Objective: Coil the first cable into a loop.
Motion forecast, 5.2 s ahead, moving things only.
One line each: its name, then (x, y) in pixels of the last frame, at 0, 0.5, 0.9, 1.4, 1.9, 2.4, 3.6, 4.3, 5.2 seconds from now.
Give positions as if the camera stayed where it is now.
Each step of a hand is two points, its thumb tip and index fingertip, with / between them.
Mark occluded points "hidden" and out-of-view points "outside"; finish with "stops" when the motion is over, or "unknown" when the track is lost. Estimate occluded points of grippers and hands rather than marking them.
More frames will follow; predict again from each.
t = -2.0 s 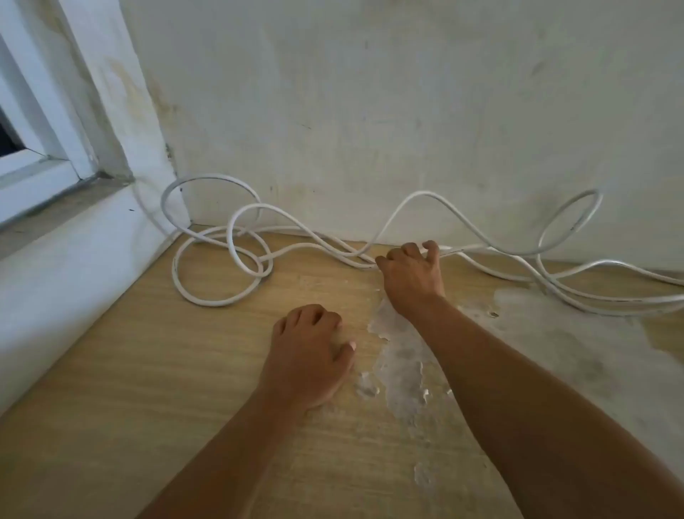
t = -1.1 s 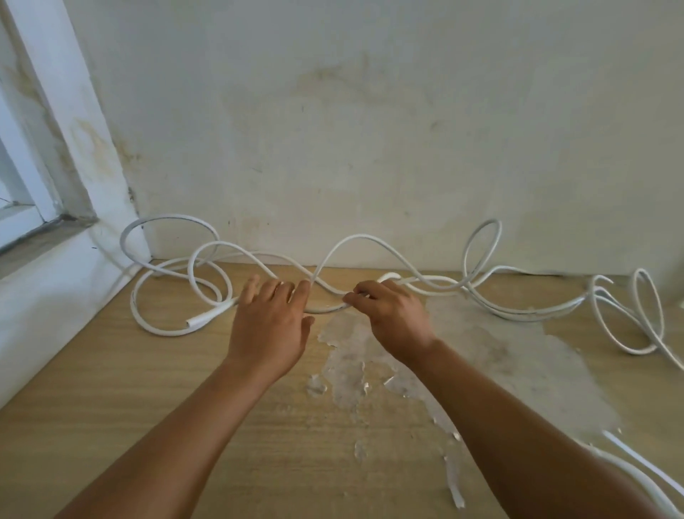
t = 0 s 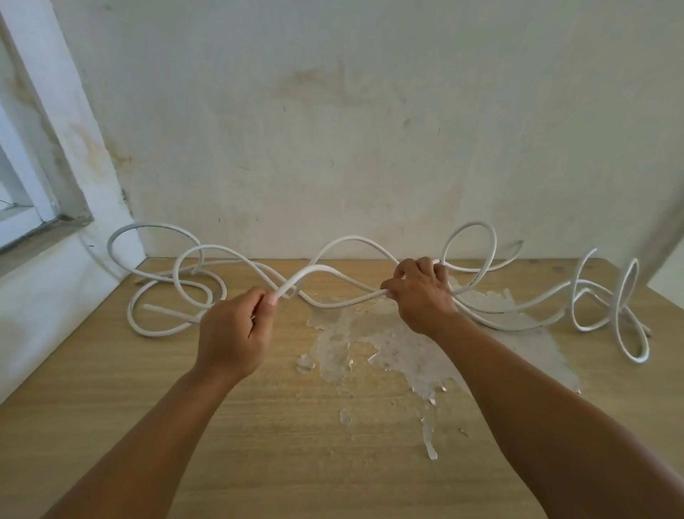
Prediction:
white cable: (358, 285) (348, 293) (318, 299) (335, 305) (312, 308) (315, 293) (355, 257) (344, 219) (414, 327)
left hand: (274, 292)/(274, 306) (325, 284)/(314, 290) (265, 302)/(264, 304) (332, 304)/(316, 297) (263, 294)/(259, 297) (261, 276)/(256, 284) (347, 259)/(342, 290) (316, 234)/(322, 245) (417, 338)/(395, 362)
right hand: (389, 287)/(381, 286) (393, 290)/(381, 292) (397, 290)/(386, 290) (399, 291)/(388, 296) (393, 308)/(395, 266) (397, 265)/(390, 259) (414, 271)/(407, 269) (429, 266)/(427, 276) (410, 239)/(403, 261)

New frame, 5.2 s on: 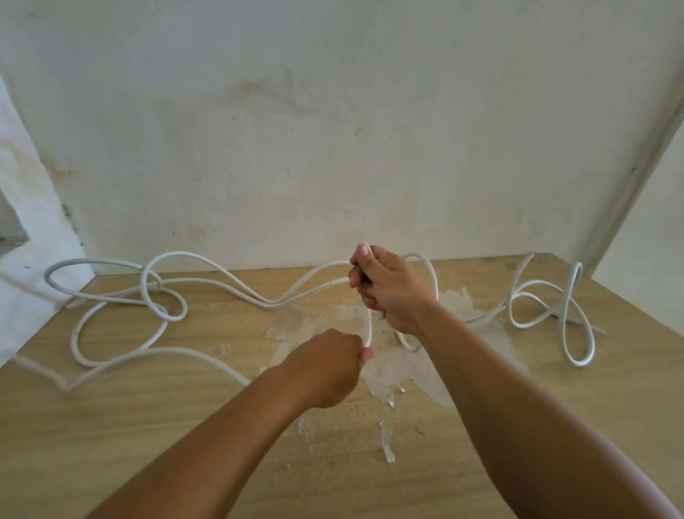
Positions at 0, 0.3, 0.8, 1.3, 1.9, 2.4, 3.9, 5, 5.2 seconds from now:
white cable: (367, 332) (361, 337) (315, 326) (296, 287) (320, 273) (336, 265) (326, 328) (339, 291) (341, 274)
left hand: (371, 342)/(350, 367) (359, 353)/(335, 367) (337, 350)/(293, 317) (255, 300)/(262, 271) (293, 278)/(307, 279) (294, 312)/(297, 307) (331, 338)/(292, 307) (290, 267)/(309, 277) (280, 294)/(297, 298)
right hand: (359, 245)/(353, 267) (334, 270)/(339, 289) (325, 290)/(321, 338) (345, 279)/(352, 315) (353, 267)/(350, 304) (386, 239)/(380, 268) (334, 294)/(314, 353) (380, 245)/(359, 285) (396, 228)/(372, 263)

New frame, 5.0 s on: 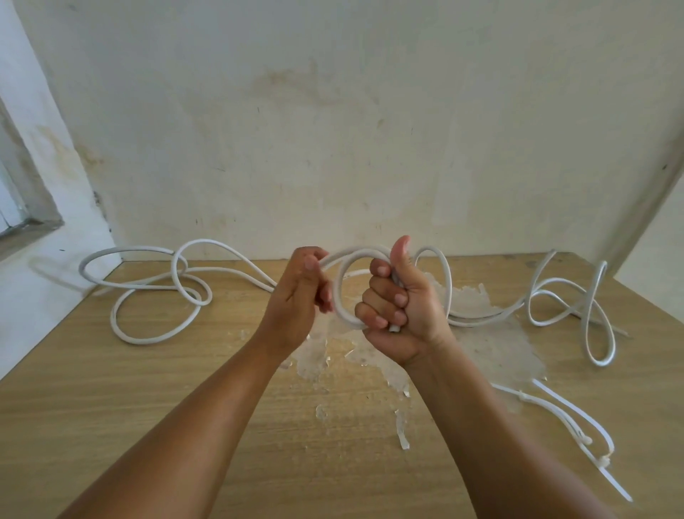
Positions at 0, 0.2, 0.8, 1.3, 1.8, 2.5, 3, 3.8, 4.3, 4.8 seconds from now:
white cable: (361, 280) (362, 264) (374, 265) (390, 273) (385, 296) (349, 340) (362, 331) (361, 334) (409, 372) (395, 382)
left hand: (313, 255)/(330, 266) (301, 282)/(317, 287) (354, 307)/(363, 323) (356, 344)/(358, 315) (376, 339)/(362, 356) (337, 295)/(328, 295) (357, 269)/(358, 307) (357, 265)/(366, 311) (410, 321)/(407, 346) (398, 331)/(391, 354)
right hand: (403, 236)/(382, 274) (419, 219)/(395, 253) (409, 220)/(392, 253) (424, 222)/(407, 262) (366, 255)/(365, 292) (346, 282)/(338, 346) (407, 277)/(361, 325) (373, 283)/(366, 319) (429, 310)/(419, 353) (521, 390)/(506, 378)

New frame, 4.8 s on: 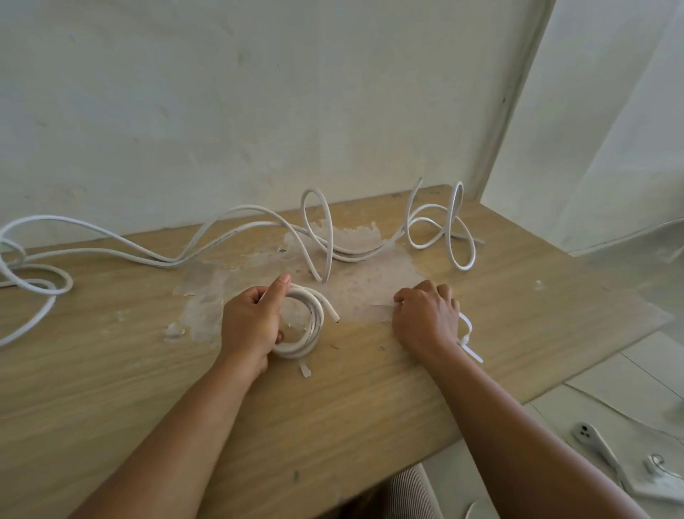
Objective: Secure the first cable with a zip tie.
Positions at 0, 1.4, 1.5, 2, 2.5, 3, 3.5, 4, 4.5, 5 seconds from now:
white cable: (293, 321) (177, 312) (178, 311) (195, 310) (207, 312) (202, 311) (207, 314) (213, 322) stops
white zip tie: hidden (232, 290) (242, 281) (219, 295) (232, 287) (223, 277) (223, 277) (213, 287) (213, 295) (217, 297)
left hand: (286, 273)/(287, 298) (146, 268)/(158, 306) (145, 266)/(159, 303) (169, 266)/(184, 293) (192, 270)/(204, 286) (189, 269)/(199, 285) (194, 275)/(201, 283) (202, 281)/(213, 277) (208, 282)/(201, 272) (212, 290)/(208, 283)
right hand: (405, 302)/(394, 296) (223, 312)/(215, 290) (227, 297)/(216, 292) (206, 306)/(209, 296) (215, 298)/(223, 280) (207, 290)/(212, 276) (214, 288)/(226, 271) (208, 303)/(210, 259) (227, 282)/(222, 260) (232, 278)/(230, 274)

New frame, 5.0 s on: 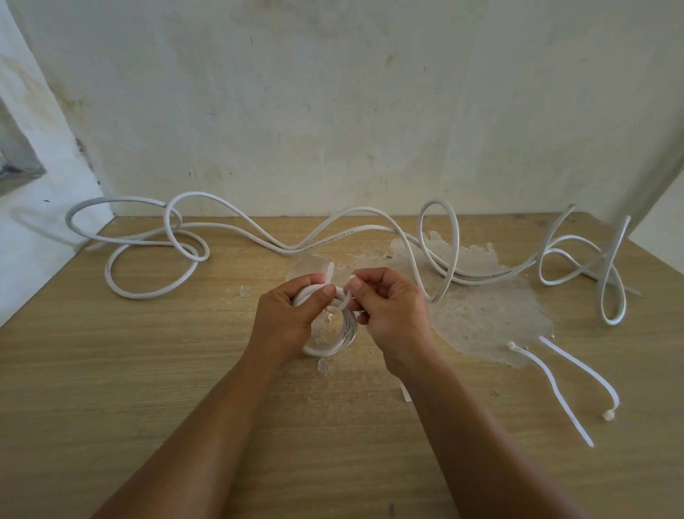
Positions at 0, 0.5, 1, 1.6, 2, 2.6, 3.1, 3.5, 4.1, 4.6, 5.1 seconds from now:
white zip tie: (343, 300) (350, 291) (352, 291) (346, 296) (348, 302) (360, 295) (362, 286) (354, 289) (364, 289) (359, 285) (329, 278)
left hand: (330, 288)/(326, 280) (343, 295)/(344, 287) (343, 296)/(346, 290) (331, 294)/(330, 288) (306, 282)/(309, 281) (310, 279)/(315, 280) (306, 277)/(312, 279) (310, 273)/(317, 276) (324, 278)/(332, 282) (316, 280)/(324, 283) (296, 272)/(307, 290)
right hand: (352, 281)/(352, 276) (358, 275)/(355, 267) (361, 276)/(357, 272) (356, 286)/(358, 284) (366, 293)/(365, 293) (386, 280)/(379, 283) (363, 279)/(363, 275) (359, 285)/(356, 283) (373, 271)/(369, 280) (362, 278)/(351, 285) (335, 294)/(336, 312)

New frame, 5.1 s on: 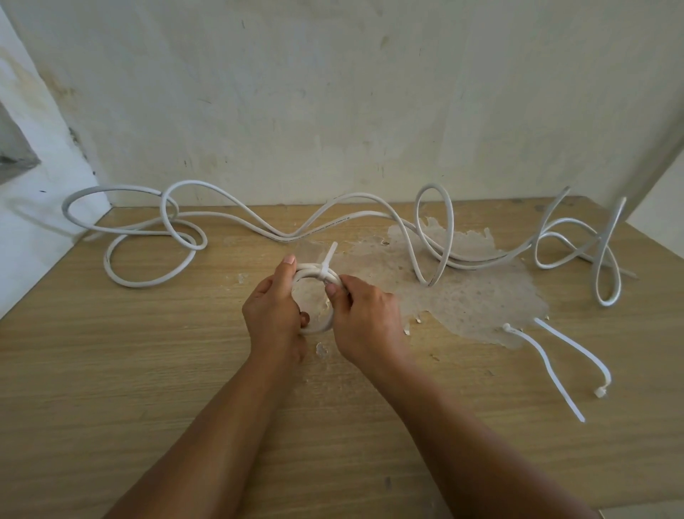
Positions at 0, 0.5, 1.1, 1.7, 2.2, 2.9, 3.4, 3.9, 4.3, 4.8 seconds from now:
white cable: (315, 297) (332, 289) (330, 289) (343, 277) (468, 199) (466, 217) (455, 209) (446, 207) (443, 204) (440, 204)
white zip tie: (326, 263) (353, 259) (357, 269) (367, 251) (510, 178) hidden hidden hidden hidden hidden
left hand: (293, 258)/(304, 275) (301, 248)/(323, 266) (305, 262)/(320, 290) (319, 254)/(335, 256) (395, 244)/(403, 252) (407, 254)/(405, 262) (408, 258)/(408, 257) (408, 256)/(407, 253) stops
right hand: (332, 279)/(333, 297) (352, 272)/(354, 277) (352, 276)/(353, 297) (359, 264)/(360, 270) (504, 189)/(493, 208) (495, 217)/(490, 212) (484, 214)/(474, 205) (451, 206)/(459, 217) (456, 213)/(455, 208) (446, 225)/(449, 209)

